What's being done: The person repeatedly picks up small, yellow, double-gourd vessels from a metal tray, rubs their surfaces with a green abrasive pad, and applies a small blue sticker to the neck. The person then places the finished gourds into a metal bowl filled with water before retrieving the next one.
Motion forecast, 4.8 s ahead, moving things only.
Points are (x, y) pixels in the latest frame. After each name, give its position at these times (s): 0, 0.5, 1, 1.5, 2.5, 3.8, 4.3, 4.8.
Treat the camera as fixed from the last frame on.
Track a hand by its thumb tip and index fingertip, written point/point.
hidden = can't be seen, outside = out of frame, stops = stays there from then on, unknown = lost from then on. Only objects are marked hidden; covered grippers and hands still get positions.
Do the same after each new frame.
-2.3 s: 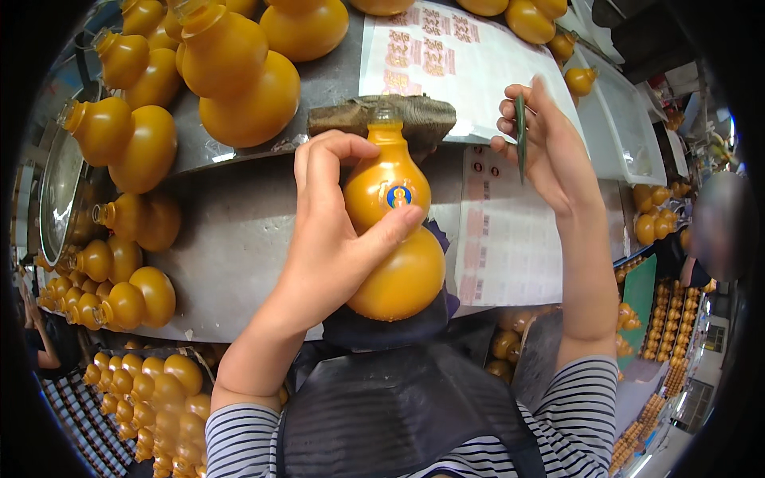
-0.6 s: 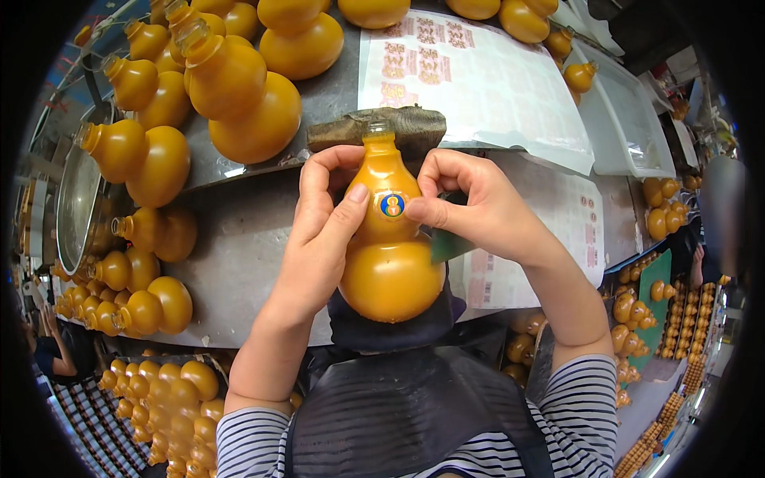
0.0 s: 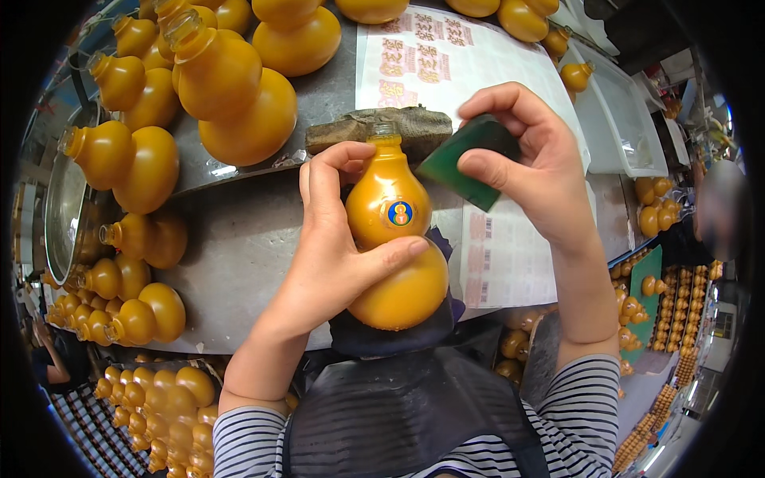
yellow gourd bottle with blue logo: (393, 245) (389, 246) (390, 246) (393, 246) (393, 242) (393, 253) (395, 253) (402, 259)
green scraper pad: (470, 161) (435, 158) (416, 207) (444, 208) hidden hidden hidden hidden
decal with Chinese characters: (396, 93) (396, 93) (396, 93) (396, 93) (478, 109) (388, 264) (387, 263) (389, 254)
left hand: (418, 231)/(363, 154) (393, 213)/(358, 156) (341, 176)/(359, 151) (377, 191)/(362, 153) (382, 199)/(356, 160) (399, 312)/(401, 288) (391, 314)/(387, 268) (399, 323)/(368, 256)
right hand: (459, 162)/(452, 118) (418, 158)/(420, 118) (433, 224)/(436, 216) (449, 242)/(454, 242) (497, 137)/(490, 124) (419, 309)/(422, 271) (422, 309)/(428, 258) (435, 301)/(443, 260)

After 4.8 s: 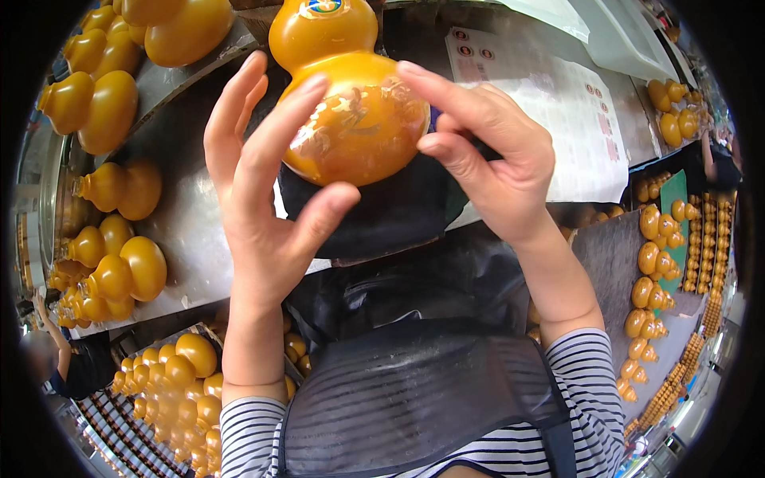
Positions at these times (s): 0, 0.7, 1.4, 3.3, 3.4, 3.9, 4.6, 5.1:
yellow gourd bottle with blue logo: (344, 78) (340, 78) (324, 82) (335, 80) (334, 80) (335, 72) stops
green scraper pad: hidden (486, 155) (440, 160) (475, 166) (475, 164) (483, 92) (443, 103) (381, 23)
decal with Chinese characters: (354, 117) (355, 117) (352, 123) (358, 155) (357, 156) (347, 163) (350, 156) (373, 153)
left hand: (369, 187)/(295, 80) (350, 172)/(319, 80) (310, 176)/(321, 90) (333, 95)/(270, 38) (326, 91)/(269, 38) (264, 89)/(266, 45) (357, 117)/(257, 53) (281, 98)/(267, 52)
right hand: (415, 144)/(408, 75) (478, 87)/(451, 48) (431, 195)/(448, 180) (396, 104)/(390, 79) (393, 101)/(390, 82) (471, 36)/(443, 59) (433, 94)/(437, 52) (368, 69)/(358, 6)

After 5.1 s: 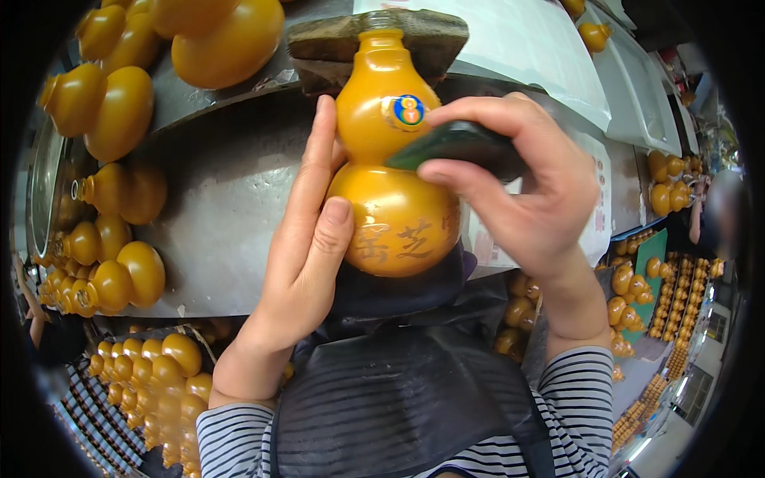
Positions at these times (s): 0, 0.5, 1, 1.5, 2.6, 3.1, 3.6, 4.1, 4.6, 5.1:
yellow gourd bottle with blue logo: (391, 170) (379, 165) (376, 171) (394, 161) (361, 168) (370, 165) (374, 168) (379, 147) (403, 221) (402, 240)
green scraper pad: (457, 149) (391, 241) (387, 265) (415, 278) (428, 215) (488, 195) (492, 181) (527, 149) (535, 212) (524, 211)
decal with Chinese characters: (406, 240) (400, 239) (393, 239) (399, 232) hidden (407, 216) (396, 232) (386, 190) (397, 294) (397, 318)
left hand: (349, 201)/(322, 111) (422, 267)/(335, 117) (268, 230)/(347, 112) (290, 213)/(335, 116) (415, 263)/(306, 123) (426, 201)/(315, 84) (299, 153)/(318, 98) (320, 75)/(373, 101) (343, 179)/(391, 115) (258, 95)/(358, 92)
right hand: (430, 187)/(442, 125) (381, 239)/(346, 188) (385, 302)/(363, 301) (403, 310)/(402, 325) (427, 233)/(438, 187) (480, 192)/(497, 178) (486, 183)/(505, 178) (525, 87)/(504, 101) (459, 108)/(459, 80) (408, 139)/(416, 107)

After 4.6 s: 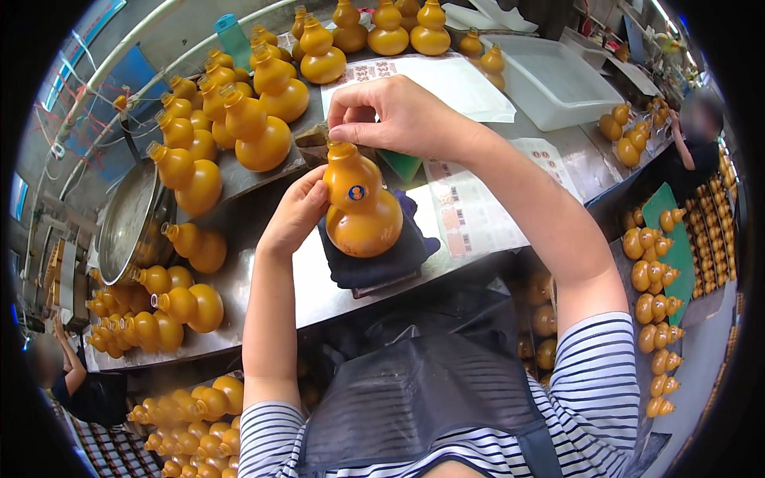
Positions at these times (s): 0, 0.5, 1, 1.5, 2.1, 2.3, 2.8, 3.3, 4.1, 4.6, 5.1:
yellow gourd bottle with blue logo: (359, 206) (354, 206) (576, 251) (665, 383) (673, 345) (673, 345) (673, 345) hidden hidden hidden hidden
green scraper pad: (402, 164) (398, 167) (600, 277) hidden hidden hidden hidden hidden (517, 190) (537, 184) (536, 182)
plain yellow gourd bottle: (630, 147) (630, 147) (630, 147) (630, 147) (630, 147) (630, 147) (617, 146) (427, 215) (101, 234) (125, 237) (125, 236)
left hand: (320, 181)/(347, 165) (284, 163)/(331, 161) (279, 166)/(297, 162) (308, 132)/(308, 134) (374, 107)/(373, 106) (368, 113)/(366, 112) (407, 143)/(408, 139) (439, 195)/(431, 166) (80, 233)/(75, 231) (127, 240)/(123, 248) (133, 239)/(129, 249)
right hand: (340, 136)/(342, 130) (327, 150)/(337, 146) (593, 225)/(596, 232) (666, 367)/(663, 375) (667, 206)/(670, 201) (645, 137)/(652, 128) (623, 133)/(631, 133) (422, 193)/(432, 158) (492, 154)/(487, 160) (520, 154)/(518, 162) (517, 152)/(515, 159)

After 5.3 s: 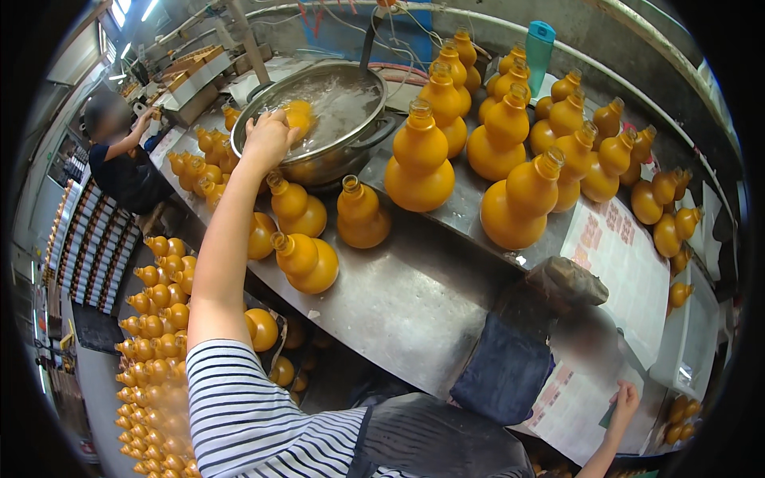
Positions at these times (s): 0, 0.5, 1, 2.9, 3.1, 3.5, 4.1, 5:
green scraper pad: (608, 413) (610, 416) (605, 420) hidden hidden hidden (568, 453) hidden
plain yellow gourd bottle: (294, 118) (297, 116) (296, 117) (421, 257) (474, 320) (515, 311) (528, 333) (531, 336)
barcode decal: hidden hidden hidden (575, 408) (562, 425) (555, 436) (576, 412) (526, 381)
left hand: (298, 132)/(286, 133) (297, 129)/(284, 136) (298, 133)/(285, 133) (398, 204)/(419, 164) (518, 250)/(511, 241) (565, 256)/(564, 234) (487, 378)/(544, 349) (512, 386)/(536, 363)
right hand: (624, 383)/(618, 385) (625, 385)/(619, 386) (621, 389)/(615, 391) (567, 426)/(573, 411) (550, 445)/(560, 432) (548, 448)/(554, 443) (583, 417)/(575, 417) (519, 395)/(545, 370)

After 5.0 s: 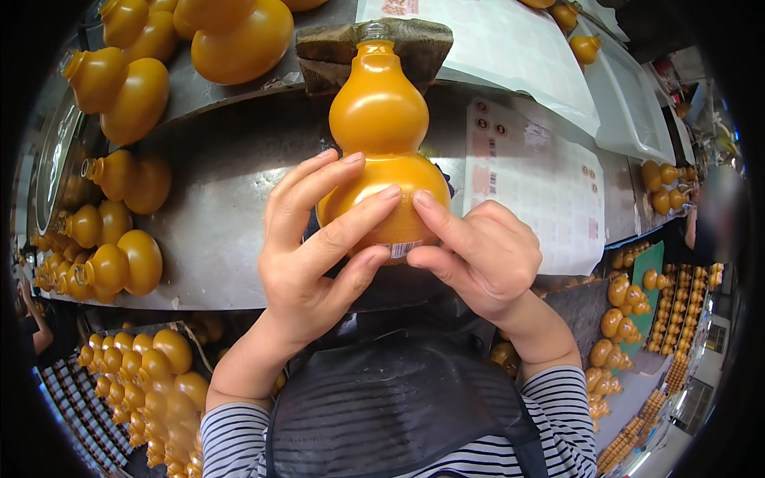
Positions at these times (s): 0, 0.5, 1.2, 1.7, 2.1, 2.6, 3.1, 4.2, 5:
green scraper pad: hidden hidden (537, 143) (438, 136) (423, 236) (438, 260) (466, 227) (477, 236) (368, 195)
plain yellow gourd bottle: (381, 161) (382, 162) (384, 160) (382, 161) (374, 162) (379, 160) (383, 160) (381, 158) (359, 158)
barcode decal: (400, 233) (395, 234) (402, 234) (393, 232) (383, 232) (401, 221) (398, 228) (396, 228) (382, 235)
left hand: (388, 250)/(390, 198) (394, 257)/(397, 199) (405, 258)/(406, 184) (420, 253)/(338, 115) (369, 258)/(357, 163) (395, 241)/(360, 163) (393, 238)/(354, 168) (388, 239)/(356, 169) (374, 264)/(340, 161)
right hand: (410, 257)/(419, 199) (406, 263)/(414, 199) (564, 92)/(513, 98) (427, 179)/(412, 96) (433, 270)/(425, 268) (434, 295)/(435, 305) (452, 217)/(482, 168) (450, 244)/(467, 230) (383, 219)/(349, 197)

